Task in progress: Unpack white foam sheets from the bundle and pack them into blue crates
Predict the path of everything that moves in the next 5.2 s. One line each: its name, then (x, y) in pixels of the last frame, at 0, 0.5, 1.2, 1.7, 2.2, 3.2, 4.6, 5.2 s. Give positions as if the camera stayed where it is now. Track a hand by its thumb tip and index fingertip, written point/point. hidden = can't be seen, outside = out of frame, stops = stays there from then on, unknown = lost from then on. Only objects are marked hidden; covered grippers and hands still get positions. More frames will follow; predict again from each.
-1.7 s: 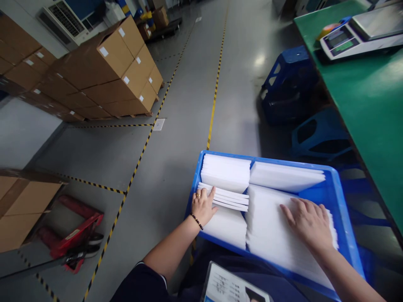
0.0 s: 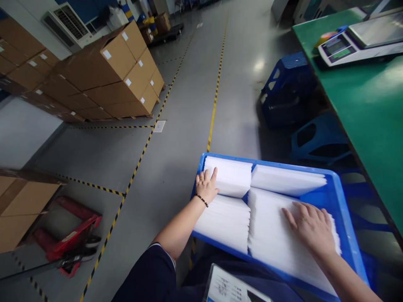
row of white foam sheets: (225, 203) (224, 203) (225, 204) (224, 205) (223, 205) (224, 211) hidden hidden
left hand: (219, 189)/(217, 169) (219, 193)/(217, 173) (216, 197)/(216, 180) (223, 199)/(216, 188) (223, 176)/(222, 158) (246, 186)/(238, 171) unknown

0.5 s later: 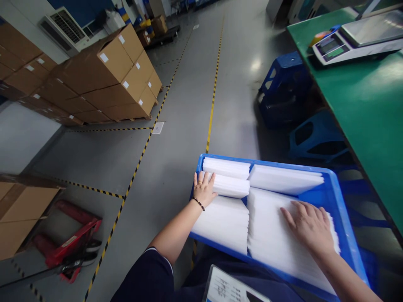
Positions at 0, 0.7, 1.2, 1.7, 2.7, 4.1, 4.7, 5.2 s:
row of white foam sheets: (224, 204) (224, 204) (223, 205) (223, 206) (223, 211) hidden hidden (217, 209)
left hand: (217, 194)/(215, 174) (215, 198)/(214, 181) (222, 200)/(215, 189) (222, 176)/(220, 158) (244, 186)/(236, 171) unknown

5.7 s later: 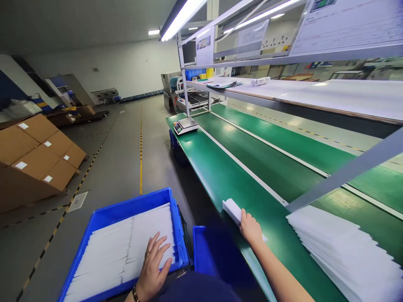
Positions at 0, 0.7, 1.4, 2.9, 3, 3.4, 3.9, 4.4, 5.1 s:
row of white foam sheets: (102, 257) (102, 257) (102, 257) (102, 257) (102, 257) (112, 250) (103, 250) stops
small bunch of white foam sheets: (242, 219) (178, 224) (146, 202) (107, 211) (105, 218) hidden hidden hidden hidden
left hand: (168, 259)/(171, 247) (166, 235)/(171, 217) (152, 229)/(146, 215) (149, 218)/(142, 207) unknown
right hand: (242, 223)/(243, 211) (195, 226)/(196, 206) (151, 204)/(146, 198) (115, 211)/(117, 208) (112, 219)/(115, 214) (142, 200)/(148, 195) (150, 213)/(155, 201) (174, 234)/(174, 222) (166, 267)/(157, 254)

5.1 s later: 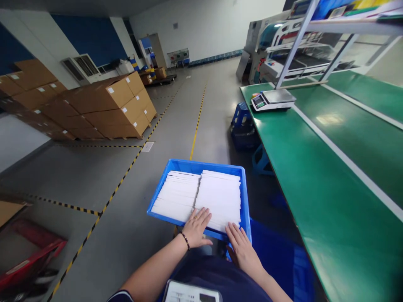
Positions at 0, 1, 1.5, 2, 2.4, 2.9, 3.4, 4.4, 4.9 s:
left hand: (213, 245)/(212, 214) (209, 236)/(213, 209) unknown
right hand: (230, 244)/(225, 227) (227, 237)/(226, 221) (218, 213)/(227, 202) (221, 216)/(226, 206) (231, 221)/(226, 208) (228, 220)/(226, 208) (226, 220)/(226, 207) (225, 220)/(233, 210) (225, 220)/(227, 205)

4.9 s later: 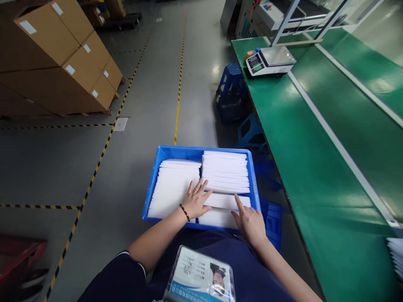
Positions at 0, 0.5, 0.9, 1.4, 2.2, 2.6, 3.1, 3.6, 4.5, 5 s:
left hand: (212, 208)/(213, 191) (213, 210)/(210, 192) (218, 210)/(210, 194) (219, 211)/(211, 195) (220, 210)/(214, 187) (219, 211)/(213, 189) (209, 223)/(205, 207) (206, 224)/(203, 210) (207, 225)/(203, 212) (202, 225)/(199, 212)
right hand: (235, 211)/(236, 195) (234, 211)/(233, 199) (233, 197)/(233, 182) (232, 196)/(230, 184) (229, 184)/(227, 168) (230, 185)/(227, 173) (228, 186)/(227, 179) (227, 172)/(225, 154) (225, 170)/(222, 156) (222, 169)/(221, 165)

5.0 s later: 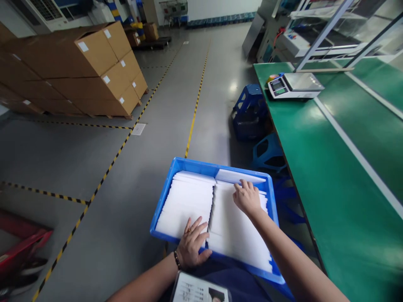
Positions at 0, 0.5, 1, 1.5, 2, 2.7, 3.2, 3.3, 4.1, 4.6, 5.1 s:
left hand: (211, 253)/(208, 236) (186, 249)/(183, 228) (192, 242)/(186, 220) (192, 241)/(186, 227) (196, 239)/(187, 228) (194, 239)/(188, 227) (193, 237)/(189, 225) (194, 233)/(191, 217) (200, 207)/(192, 186) (199, 209)/(191, 190) (202, 198)/(189, 178)

